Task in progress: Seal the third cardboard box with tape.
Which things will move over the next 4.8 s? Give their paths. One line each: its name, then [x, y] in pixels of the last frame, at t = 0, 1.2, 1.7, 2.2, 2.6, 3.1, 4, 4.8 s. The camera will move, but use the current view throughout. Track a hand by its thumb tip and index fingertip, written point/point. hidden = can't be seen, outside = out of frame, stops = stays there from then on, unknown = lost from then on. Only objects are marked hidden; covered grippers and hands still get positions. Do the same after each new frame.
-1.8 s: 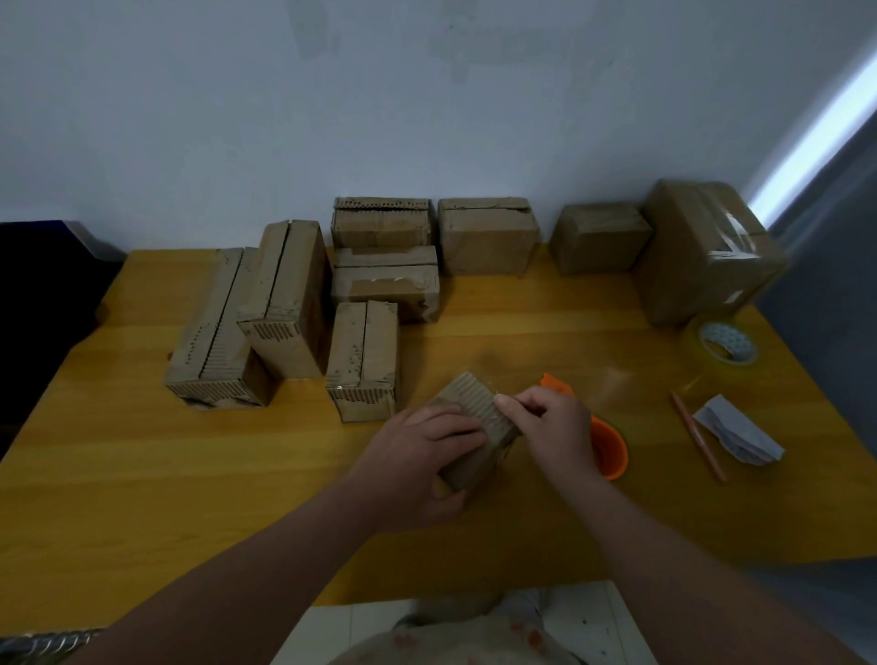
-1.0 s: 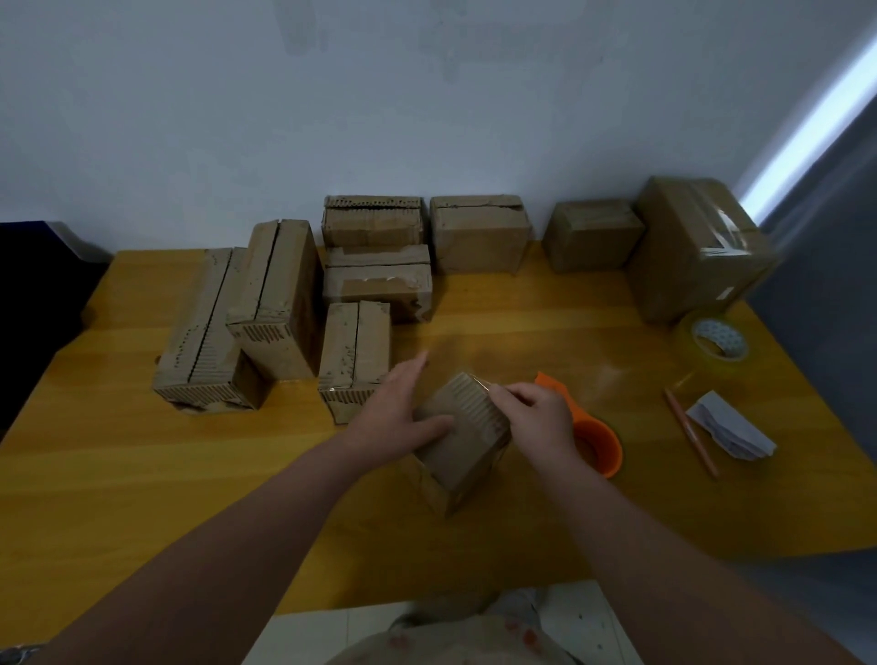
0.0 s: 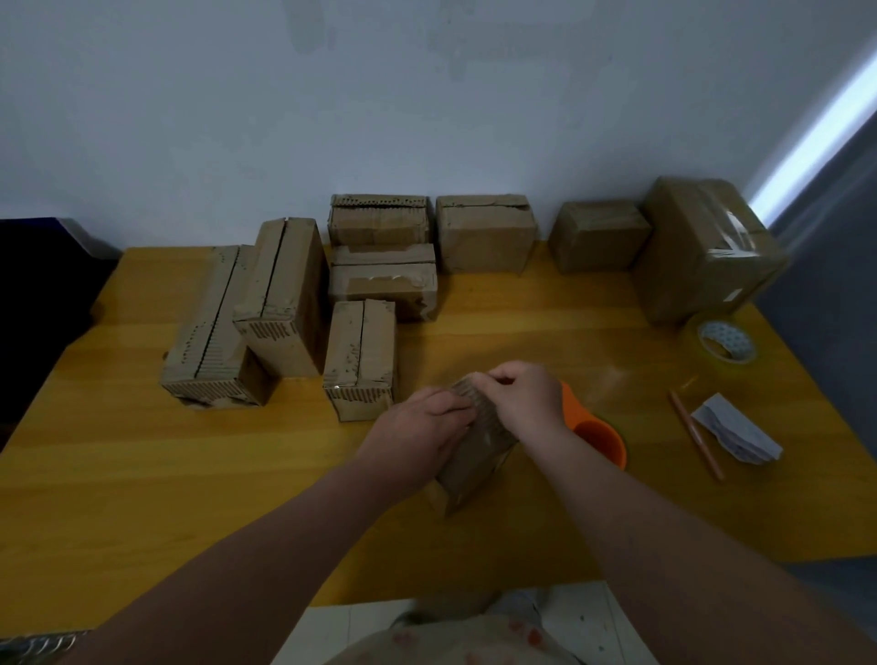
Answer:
small cardboard box with white label remnants: [467, 439] [464, 440] [465, 439] [468, 438] [466, 440] [461, 425] [450, 444] [600, 280]
left hand: [465, 429]/[470, 421] [472, 484]/[469, 423] [477, 482]/[459, 411] [475, 485]/[463, 402] [470, 480]/[464, 397] [456, 458]/[440, 361] [433, 489]/[408, 393] [420, 329]/[397, 287]
right hand: [472, 369]/[478, 381] [473, 491]/[471, 373] [476, 484]/[475, 375] [504, 524]/[485, 419] [492, 480]/[480, 388] [524, 446]/[518, 395] [471, 481]/[461, 382] [616, 287]/[601, 224]

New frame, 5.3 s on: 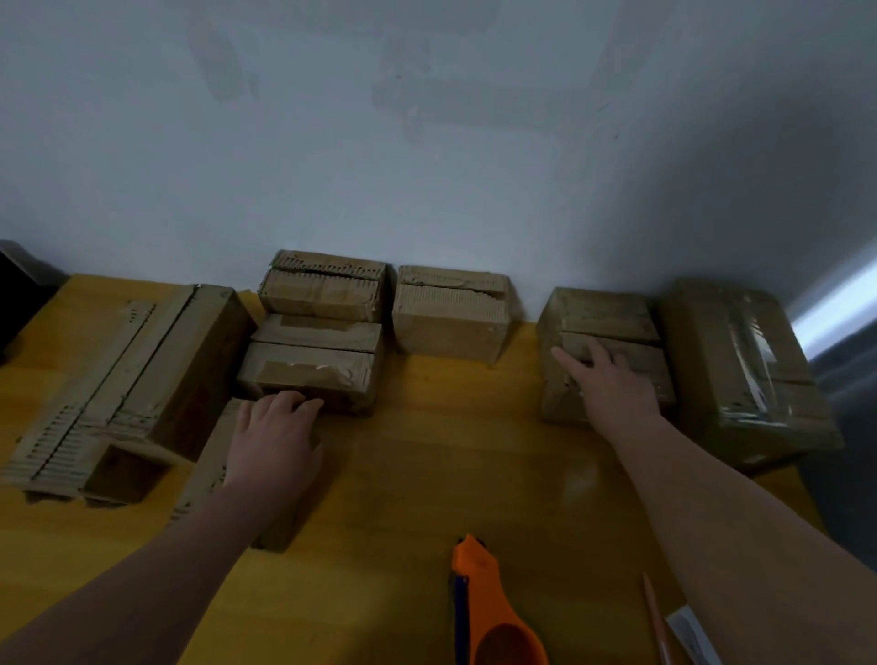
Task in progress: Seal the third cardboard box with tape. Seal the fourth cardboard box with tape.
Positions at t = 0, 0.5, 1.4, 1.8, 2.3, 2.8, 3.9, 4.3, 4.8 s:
medium rectangular cardboard box: [452, 314] [451, 310] [452, 350] [338, 507] [269, 660] outside outside stops
small narrow cardboard box with handwriting: [247, 473] [240, 476] [220, 469] [212, 482] stops
orange and blue tape dispenser: [491, 620] [491, 620] [491, 620] [491, 620] [491, 620] [484, 621] outside outside outside
left hand: [327, 432]/[321, 382] [317, 435]/[321, 389] [270, 471]/[255, 397] [300, 570]/[270, 445] [240, 649]/[258, 563] outside/[279, 579] [262, 657]/[301, 606] [210, 577]/[230, 598] [221, 590]/[217, 614]
right hand: [588, 388]/[555, 337] [475, 352]/[473, 285] [455, 393]/[474, 305] [361, 558]/[355, 436] outside/[339, 566] outside/[489, 645] outside/[283, 648] outside outside

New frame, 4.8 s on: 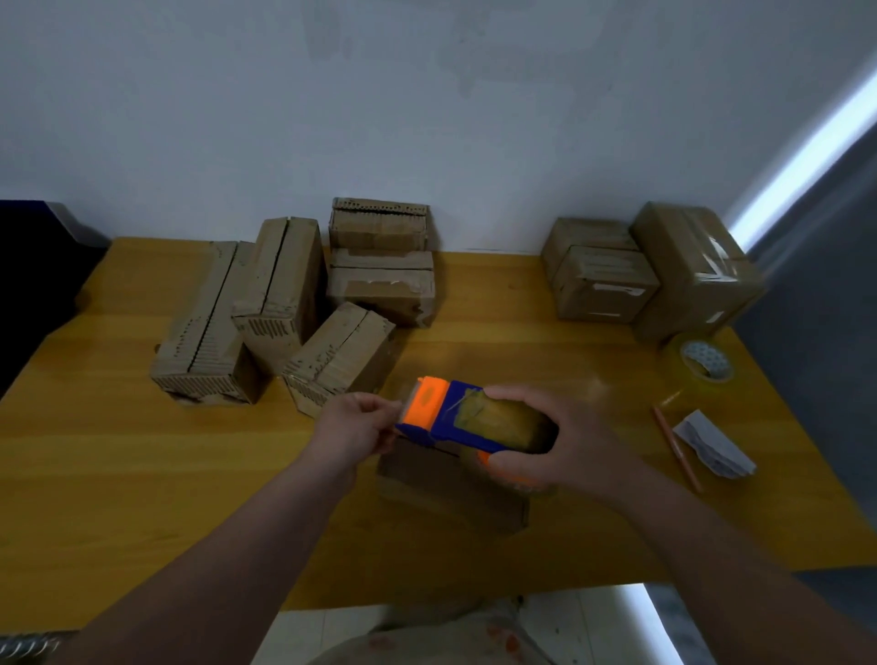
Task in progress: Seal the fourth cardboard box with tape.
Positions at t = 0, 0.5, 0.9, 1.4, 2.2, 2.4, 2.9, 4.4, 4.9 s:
medium rectangular cardboard box: [454, 480] [454, 480] [454, 480] [450, 465] [463, 468] [463, 463] [435, 460] [408, 455] [410, 452]
orange and blue tape dispenser: [478, 426] [476, 437] [473, 435] [472, 435] [509, 445] [539, 465] [498, 455] [534, 473] [538, 468]
left hand: [392, 405]/[399, 415] [369, 415]/[369, 445] [384, 426]/[374, 453] [379, 425]/[387, 393] [431, 487]/[440, 395] [435, 487]/[441, 396] [426, 500]/[449, 404] [492, 504]/[470, 420] [484, 495]/[447, 448]
right hand: [490, 464]/[482, 392] [481, 462]/[468, 400] [478, 461]/[465, 399] [480, 460]/[467, 397] [525, 484]/[507, 410] [558, 507]/[548, 438] [514, 485]/[500, 417] [549, 509]/[541, 444] [556, 505]/[544, 431]

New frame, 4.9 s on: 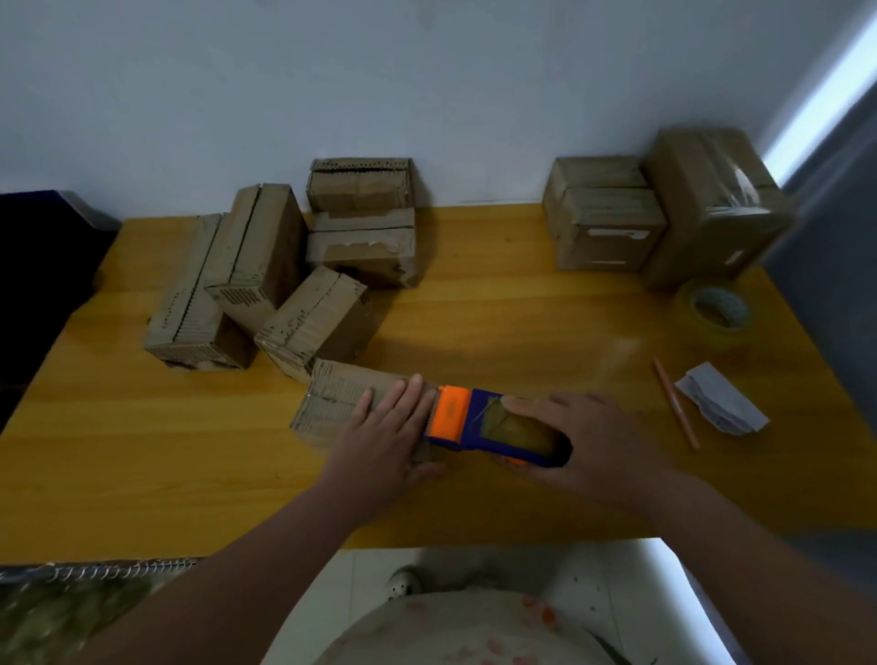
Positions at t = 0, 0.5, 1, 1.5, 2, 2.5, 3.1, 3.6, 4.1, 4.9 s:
medium rectangular cardboard box: [363, 411] [383, 418] [377, 419] [375, 418] [417, 372] [423, 369] [462, 370] [454, 373] stops
orange and blue tape dispenser: [497, 425] [546, 434] [505, 420] [526, 453] [574, 396] [565, 398] [566, 351] [535, 375] [574, 413] [547, 428]
left hand: [443, 452]/[417, 407] [457, 470]/[437, 384] [449, 464]/[443, 385] [447, 464]/[439, 384] [418, 450]/[482, 408] [449, 416]/[446, 346] [464, 410]/[477, 345] [443, 361]/[450, 365] [397, 383]/[391, 408] [398, 393]/[398, 417]
right hand: [510, 462]/[501, 388] [561, 477]/[533, 398] [497, 428]/[468, 382] [508, 441]/[505, 421] [570, 415]/[584, 381] [571, 430]/[583, 393] [579, 400]/[577, 324] [555, 420]/[540, 327] [601, 451]/[558, 374] [559, 461]/[538, 380]

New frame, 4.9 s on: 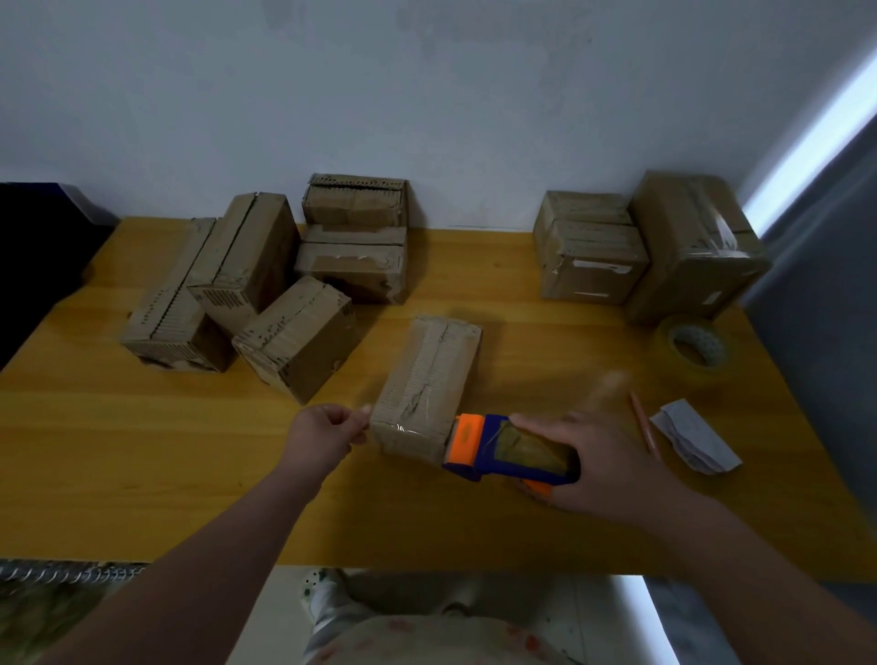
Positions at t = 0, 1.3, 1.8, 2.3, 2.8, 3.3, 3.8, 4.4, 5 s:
medium rectangular cardboard box: [426, 388] [426, 386] [425, 388] [426, 385] [425, 388] [429, 391] [435, 386] [419, 451] [415, 446]
orange and blue tape dispenser: [513, 451] [523, 450] [560, 458] [510, 458] [511, 471] [527, 494] [567, 404] [548, 436] [569, 430]
left hand: [369, 406]/[366, 430] [422, 442]/[446, 393] [405, 459]/[442, 406] [396, 453]/[442, 403] [399, 437]/[449, 387] [433, 471]/[455, 396] [399, 409]/[416, 400] [431, 383]/[455, 348] [431, 461]/[430, 426]
right hand: [522, 486]/[507, 403] [533, 482]/[517, 400] [581, 490]/[541, 407] [512, 464]/[479, 407] [514, 464]/[489, 422] [514, 481]/[528, 478] [578, 435]/[558, 370] [518, 420]/[512, 376] [458, 452]/[445, 405]

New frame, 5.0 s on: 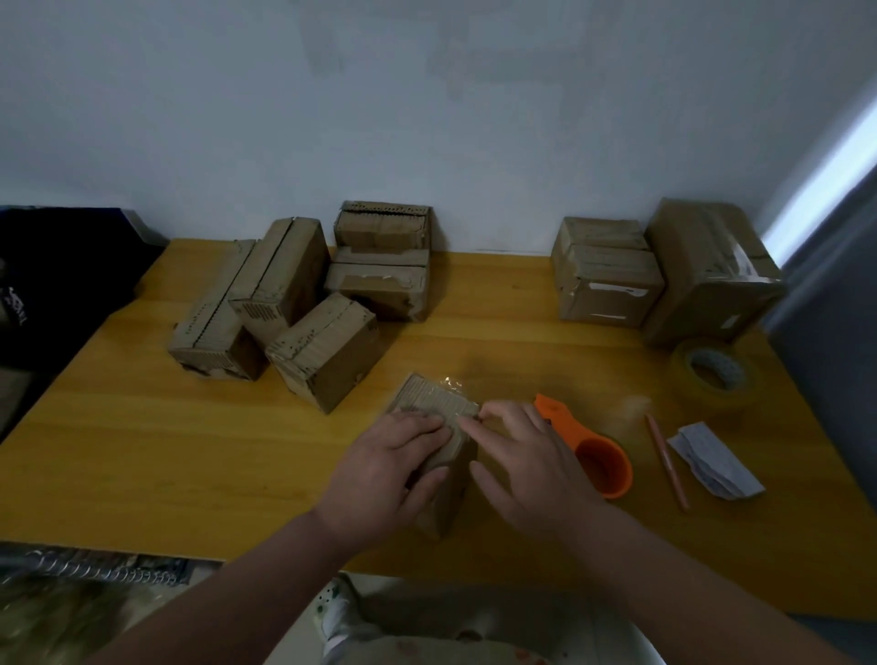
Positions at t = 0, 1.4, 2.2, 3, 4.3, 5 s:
left hand: [446, 466]/[446, 434] [418, 416]/[410, 391] [420, 419]/[426, 374] [423, 420]/[424, 408] [430, 411]/[429, 381] [434, 410]/[436, 377]
right hand: [472, 459]/[461, 415] [445, 392]/[439, 386] [447, 385]/[444, 368] [439, 358]/[443, 379] [466, 487]/[442, 371] [469, 505]/[441, 400]

